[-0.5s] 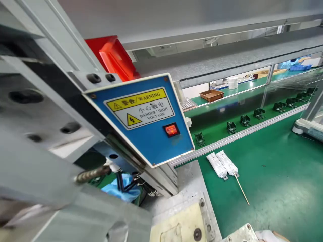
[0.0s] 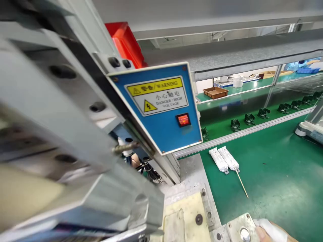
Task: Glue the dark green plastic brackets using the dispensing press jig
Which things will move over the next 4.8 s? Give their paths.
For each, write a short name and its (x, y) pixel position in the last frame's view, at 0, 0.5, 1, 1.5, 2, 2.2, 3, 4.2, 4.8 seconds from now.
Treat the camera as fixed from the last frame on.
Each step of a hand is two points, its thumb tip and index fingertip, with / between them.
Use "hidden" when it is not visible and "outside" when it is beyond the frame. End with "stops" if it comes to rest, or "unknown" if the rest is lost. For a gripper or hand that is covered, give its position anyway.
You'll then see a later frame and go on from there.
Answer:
white wiping cloth: hidden (280, 240) (281, 238) (283, 237) (270, 228) stops
dark green plastic bracket: hidden (104, 231) outside (180, 227) stops

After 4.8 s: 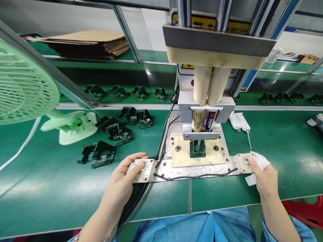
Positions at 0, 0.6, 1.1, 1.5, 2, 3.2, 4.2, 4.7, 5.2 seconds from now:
white wiping cloth: (258, 165) (258, 165) (260, 166) (260, 166) (262, 164) (275, 171) hidden hidden (259, 170)
dark green plastic bracket: (197, 148) (197, 148) (197, 148) (197, 148) hidden (186, 192) hidden hidden hidden
left hand: (145, 159)/(143, 155) (146, 160)/(144, 155) (145, 159)/(142, 155) (196, 160)/(189, 134) unknown
right hand: (247, 157)/(250, 157) (248, 157)/(251, 157) (248, 158)/(253, 160) (248, 159)/(253, 161) (251, 159)/(257, 159) (264, 162)/(269, 165) unknown

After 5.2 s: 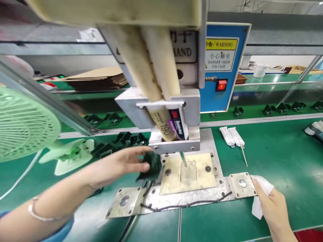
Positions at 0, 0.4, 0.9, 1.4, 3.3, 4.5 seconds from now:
white wiping cloth: (261, 192) (263, 191) (263, 191) (257, 186) stops
dark green plastic bracket: (150, 167) (187, 175) (189, 170) stops
left hand: (158, 171)/(161, 158) (189, 180)/(188, 165) (153, 178)/(152, 157) (131, 188)/(137, 181) (135, 190)/(135, 184) (136, 189)/(136, 184)
right hand: (251, 180)/(251, 183) (253, 180)/(253, 183) (250, 178)/(254, 185) (246, 177)/(254, 188) stops

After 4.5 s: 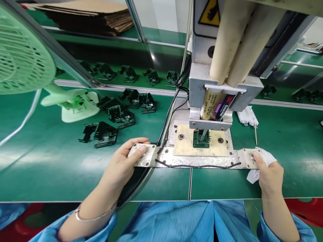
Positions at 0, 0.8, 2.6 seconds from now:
white wiping cloth: (262, 161) (262, 161) (265, 218)
dark green plastic bracket: (201, 138) (201, 138) (203, 221)
left hand: (150, 145)/(147, 141) (157, 143)/(151, 130) outside/(198, 202)
right hand: (253, 153)/(256, 155) (251, 153)/(255, 158) (244, 220)/(247, 217)

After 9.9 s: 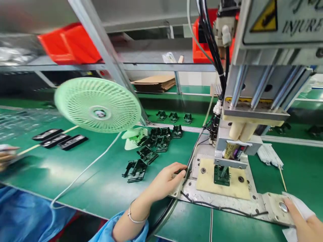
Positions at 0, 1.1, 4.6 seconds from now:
left hand: (185, 171)/(188, 170) (189, 174)/(187, 163) (211, 181)/(210, 170)
right hand: (279, 200)/(286, 218) (284, 197)/(285, 198) (282, 196)/(277, 195)

